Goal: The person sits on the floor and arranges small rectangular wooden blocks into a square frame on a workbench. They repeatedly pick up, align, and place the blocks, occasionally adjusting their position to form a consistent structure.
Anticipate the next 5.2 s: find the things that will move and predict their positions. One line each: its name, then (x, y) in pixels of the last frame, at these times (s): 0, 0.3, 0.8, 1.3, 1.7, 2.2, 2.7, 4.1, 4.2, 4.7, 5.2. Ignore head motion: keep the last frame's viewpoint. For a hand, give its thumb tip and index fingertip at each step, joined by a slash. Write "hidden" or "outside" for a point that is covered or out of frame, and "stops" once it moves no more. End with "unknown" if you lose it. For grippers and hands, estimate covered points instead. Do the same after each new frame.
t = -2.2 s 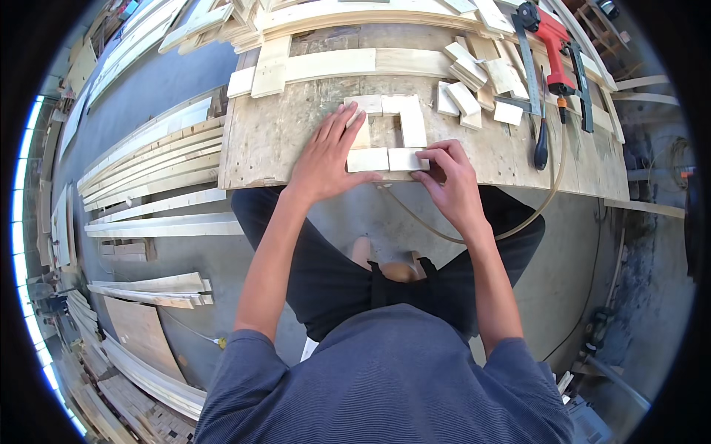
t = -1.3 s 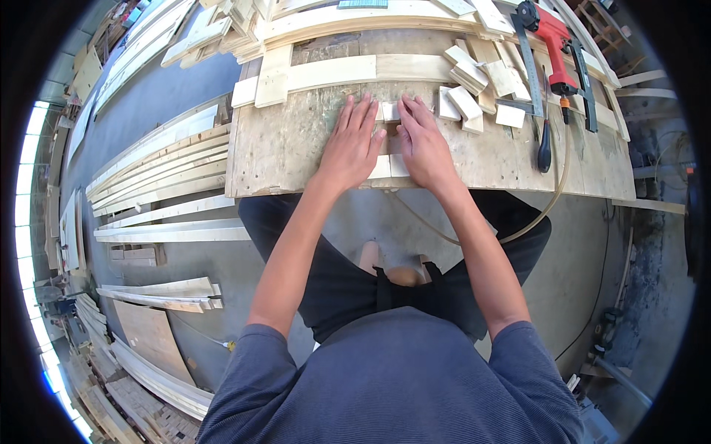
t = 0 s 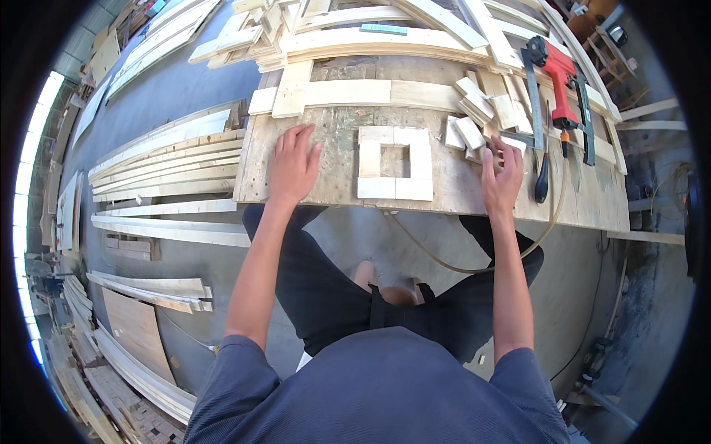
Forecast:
small wooden block: (470, 133) (470, 133) (474, 133) (388, 108) (376, 119) stops
small wooden block: (479, 105) (479, 105) (479, 105) (479, 105) (479, 105) (479, 105) (474, 107) (416, 123) stops
small wooden block: (505, 111) (505, 111) (505, 111) (505, 111) (505, 111) (505, 111) hidden hidden hidden hidden (484, 107)
left hand: (317, 145)/(313, 127) (321, 146)/(317, 129) (325, 145)/(319, 127) (362, 125)/(362, 101) (361, 126)/(358, 114) (365, 130)/(360, 118) (364, 131)/(360, 119) (366, 132)/(361, 120) (366, 132)/(362, 121) (366, 134)/(362, 121) (357, 119)/(359, 105)
right hand: (490, 149)/(493, 138) (477, 149)/(490, 137) (477, 149)/(488, 136) (403, 118)/(401, 100) (393, 128)/(391, 116) (394, 131)/(396, 117) (461, 107)/(470, 91) (423, 129)/(427, 116) (423, 129)/(427, 116) (425, 130)/(428, 117) (470, 101)/(479, 88)

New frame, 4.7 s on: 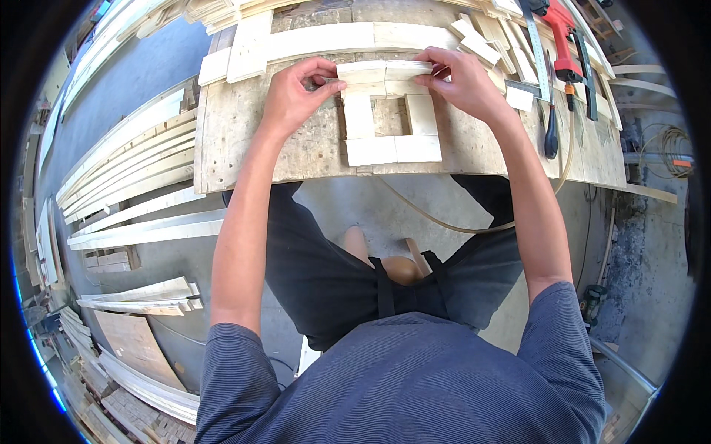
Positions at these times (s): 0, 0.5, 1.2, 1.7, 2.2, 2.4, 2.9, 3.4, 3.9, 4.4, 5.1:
small wooden block: hidden (486, 51) (457, 59) (346, 99) (344, 92) (344, 91) (345, 90) (345, 90) (346, 97) stops
small wooden block: (482, 50) (482, 50) (482, 50) (482, 50) (482, 50) (482, 50) (482, 50) (482, 50) (476, 55) (450, 94) (435, 93)
left hand: (346, 87)/(338, 73) (334, 70)/(333, 54) (339, 93)/(327, 66) (344, 124)/(333, 97) (344, 121)/(336, 91) (346, 121)/(337, 92) (346, 120)/(338, 93) (346, 123)/(337, 92) (328, 114)/(323, 92) (333, 112)/(328, 94) (335, 112)/(330, 92)
right hand: (418, 78)/(419, 63) (469, 45)/(477, 31) (462, 76)/(469, 63) (339, 119)/(356, 105) (338, 114)/(355, 97) (339, 112)/(355, 96) (342, 111)/(354, 94) (342, 113)/(359, 91) (470, 67)/(482, 56) (454, 100)/(462, 100) (429, 99)/(446, 107)

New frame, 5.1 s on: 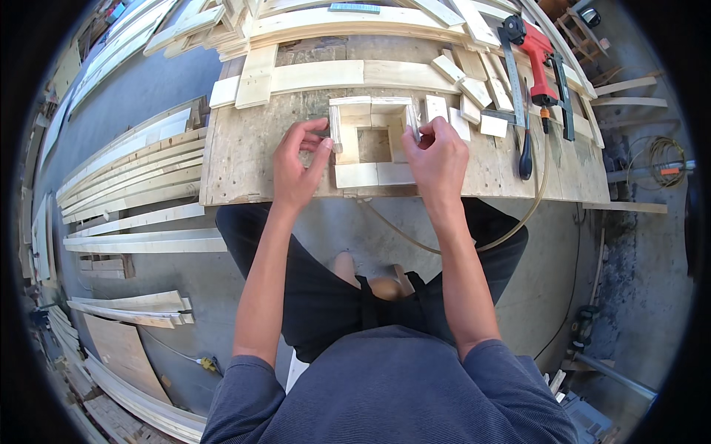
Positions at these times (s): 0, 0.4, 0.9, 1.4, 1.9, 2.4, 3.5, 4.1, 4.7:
small wooden block: (477, 92) (477, 92) (478, 91) (369, 164) (344, 166) (342, 161) stops
left hand: (327, 140)/(324, 123) (327, 140)/(324, 124) (316, 135)/(319, 119) (313, 146)/(316, 130) (342, 197)/(334, 166) (339, 194)/(334, 165) (309, 161)/(301, 124) (303, 100)/(331, 89) (302, 103)/(333, 89)
right hand: (409, 130)/(424, 136) (405, 131)/(426, 131) (475, 98)/(487, 94) (373, 182)/(383, 174) (342, 179)/(358, 175) (335, 177)/(355, 170) (339, 195)/(358, 163) (336, 196)/(346, 140) (336, 195)/(345, 139)

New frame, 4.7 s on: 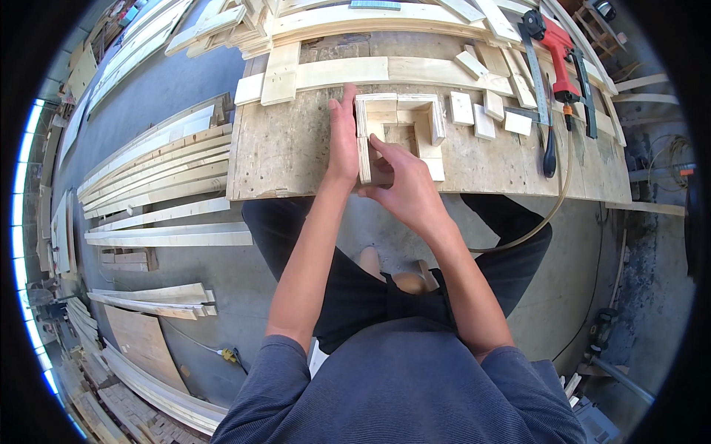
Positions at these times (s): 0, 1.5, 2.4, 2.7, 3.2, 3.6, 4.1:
right hand: (363, 191)/(371, 135) (394, 115)/(389, 99) (392, 114)/(383, 92) (400, 110)/(394, 85) (395, 110)/(398, 96) (405, 84)/(411, 67) (424, 112)/(428, 94)

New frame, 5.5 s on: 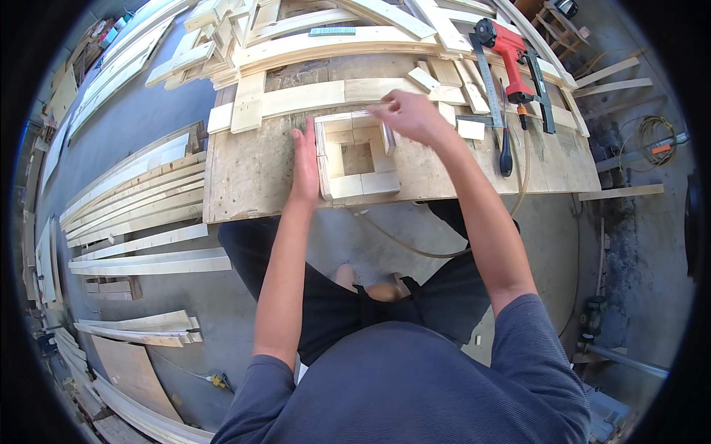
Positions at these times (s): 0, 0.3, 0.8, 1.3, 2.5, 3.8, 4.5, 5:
small wooden block: (447, 113) (445, 115) (445, 145) (396, 167) stops
small wooden block: (436, 131) (436, 131) (436, 131) (436, 131) (436, 131) (436, 131) (371, 156) (356, 186)
right hand: (372, 108)/(389, 102) (437, 120)/(450, 108) (455, 157)/(466, 151) (398, 185)/(407, 181) (397, 183)/(405, 182) (432, 147)/(450, 126) (391, 165)/(389, 151) (374, 190)/(367, 181)

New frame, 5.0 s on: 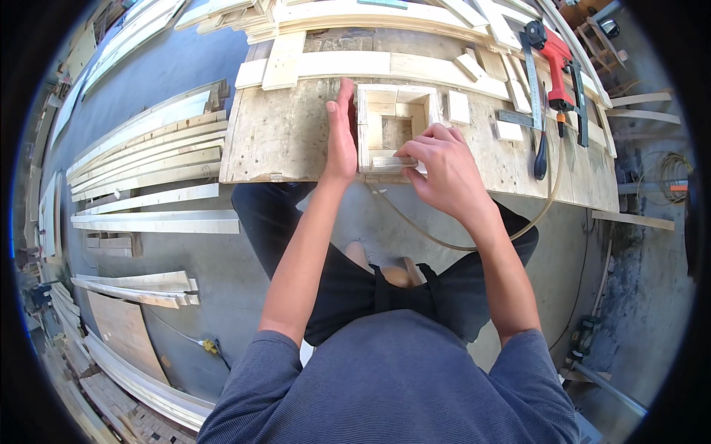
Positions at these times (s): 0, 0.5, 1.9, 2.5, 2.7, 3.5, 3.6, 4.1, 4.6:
small wooden block: (509, 131) (509, 131) (509, 131) (450, 143) (456, 138) (500, 139) (498, 144) (503, 139) (503, 139)
left hand: (326, 101)/(348, 77) (331, 102)/(350, 78) (320, 101)/(341, 77) (322, 101)/(342, 77) (327, 102)/(342, 78) (365, 147)/(351, 109) (367, 130)/(348, 95) (400, 119)/(381, 84) (375, 101)/(359, 77)
right hand: (412, 170)/(406, 159) (408, 170)/(402, 158) (499, 136)/(523, 131) (453, 151)/(452, 118) (459, 147)/(466, 118) (502, 145)/(513, 139) (499, 146)/(513, 138) (407, 110)/(410, 86) (431, 113)/(431, 83)

